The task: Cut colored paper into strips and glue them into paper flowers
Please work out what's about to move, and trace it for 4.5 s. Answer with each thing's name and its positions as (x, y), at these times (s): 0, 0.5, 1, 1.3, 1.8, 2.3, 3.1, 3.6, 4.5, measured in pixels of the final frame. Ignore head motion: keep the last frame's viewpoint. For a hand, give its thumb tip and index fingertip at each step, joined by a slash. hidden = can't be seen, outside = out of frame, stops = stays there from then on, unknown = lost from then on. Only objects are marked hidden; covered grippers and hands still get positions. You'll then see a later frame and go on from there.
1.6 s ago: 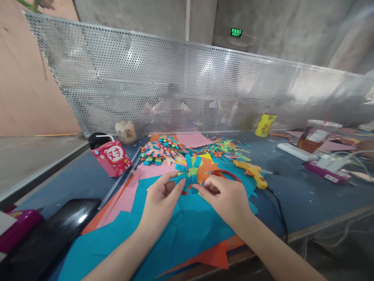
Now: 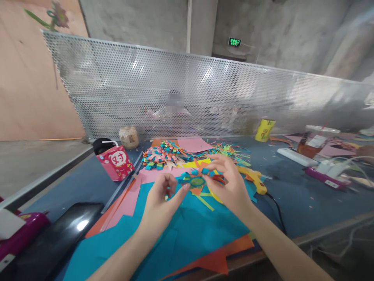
teal and orange paper flower: (196, 182) (193, 189) (195, 190) (193, 185) (197, 191) (197, 194) (201, 195) (185, 189) (191, 190)
left hand: (187, 183)/(180, 186) (191, 189)/(184, 189) (191, 190)/(186, 190) (183, 193)/(189, 190) (191, 200)/(197, 201) (194, 202)/(198, 203) (193, 203)/(199, 204) (188, 189)/(187, 187) (192, 183)/(189, 183)
right hand: (206, 175)/(207, 165) (203, 172)/(202, 166) (203, 175)/(202, 173) (209, 170)/(207, 181) (201, 185)/(204, 193) (200, 187)/(203, 195) (203, 181)/(205, 192) (206, 176)/(206, 190) (200, 185)/(198, 178)

